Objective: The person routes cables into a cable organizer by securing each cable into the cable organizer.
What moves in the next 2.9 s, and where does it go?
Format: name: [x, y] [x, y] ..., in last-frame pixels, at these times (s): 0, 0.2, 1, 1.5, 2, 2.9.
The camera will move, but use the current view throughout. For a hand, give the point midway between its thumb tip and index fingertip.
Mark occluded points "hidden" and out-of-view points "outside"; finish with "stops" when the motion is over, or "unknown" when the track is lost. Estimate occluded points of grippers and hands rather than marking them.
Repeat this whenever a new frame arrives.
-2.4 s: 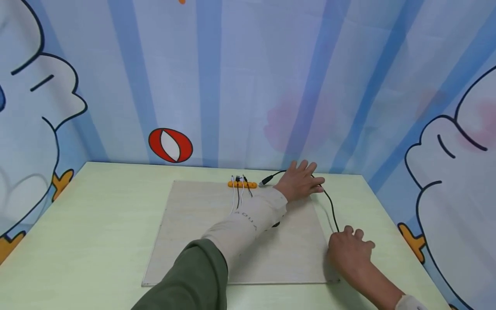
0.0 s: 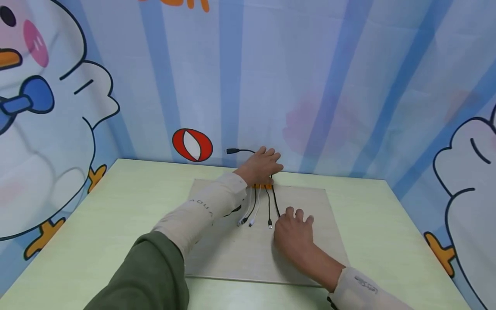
right hand: [283, 223] [278, 223] [274, 220] [275, 220] [278, 223] [272, 223]

